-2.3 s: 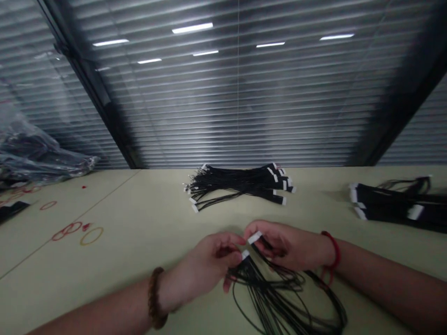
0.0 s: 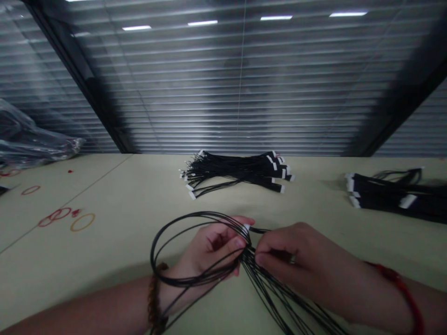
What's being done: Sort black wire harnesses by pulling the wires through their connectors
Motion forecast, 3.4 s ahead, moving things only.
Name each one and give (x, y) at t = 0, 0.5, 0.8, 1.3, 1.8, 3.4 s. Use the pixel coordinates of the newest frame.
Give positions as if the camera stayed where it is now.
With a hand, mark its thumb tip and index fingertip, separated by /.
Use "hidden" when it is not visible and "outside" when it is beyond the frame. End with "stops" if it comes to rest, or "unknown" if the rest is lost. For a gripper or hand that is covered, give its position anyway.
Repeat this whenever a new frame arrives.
right hand: (257, 255)/(277, 278) (331, 191)/(321, 216) unknown

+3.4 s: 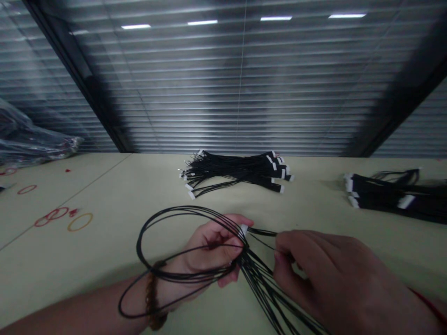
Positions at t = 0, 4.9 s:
right hand: (283, 252)/(285, 269) (283, 268)/(278, 275)

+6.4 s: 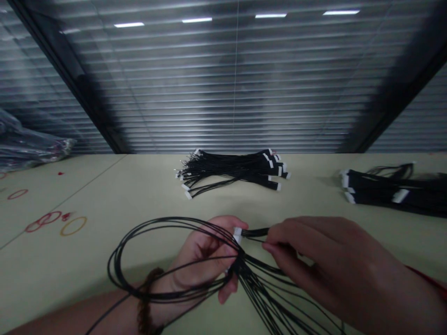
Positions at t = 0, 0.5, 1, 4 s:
black wire harness bundle with white connectors: (240, 259) (241, 260) (244, 260) (248, 271)
left hand: (239, 257)/(243, 228) (241, 255)/(243, 231) (245, 254)/(248, 235) (248, 261)/(255, 245)
right hand: (278, 246)/(272, 252) (278, 252)/(273, 254) (274, 248)/(271, 257) (272, 258)/(276, 272)

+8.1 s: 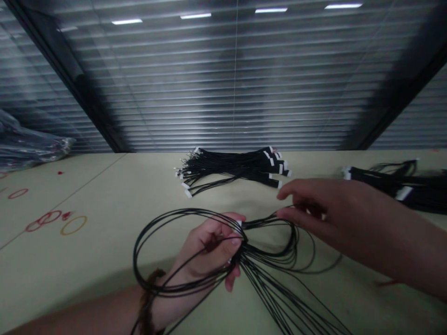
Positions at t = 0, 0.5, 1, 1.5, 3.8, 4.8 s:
black wire harness bundle with white connectors: (242, 247) (242, 249) (241, 246) (239, 247) (252, 247) (242, 249)
left hand: (243, 240)/(244, 221) (244, 242)/(244, 222) (239, 239)/(241, 220) (242, 244)/(243, 218) (261, 246)/(251, 222) (239, 241)/(242, 216)
right hand: (284, 214)/(284, 205) (266, 264)/(264, 283) (354, 154)/(328, 180) (309, 198)/(311, 222) unknown

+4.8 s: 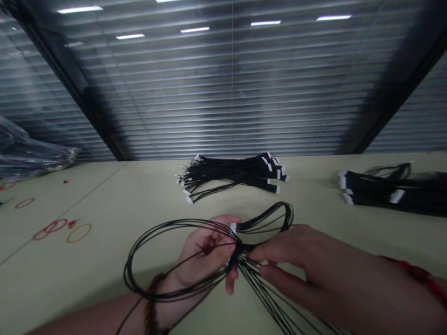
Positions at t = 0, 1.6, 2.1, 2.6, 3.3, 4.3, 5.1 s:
black wire harness bundle with white connectors: (239, 251) (242, 265) (243, 263) (243, 262) (234, 244) (234, 244) (238, 253)
left hand: (236, 244)/(238, 221) (241, 253)/(245, 233) unknown
right hand: (264, 266)/(261, 284) (274, 255)/(272, 272) (272, 254)/(273, 275) (273, 257)/(270, 276) (278, 242)/(276, 247) (295, 175)/(299, 200) (275, 247)/(281, 264)

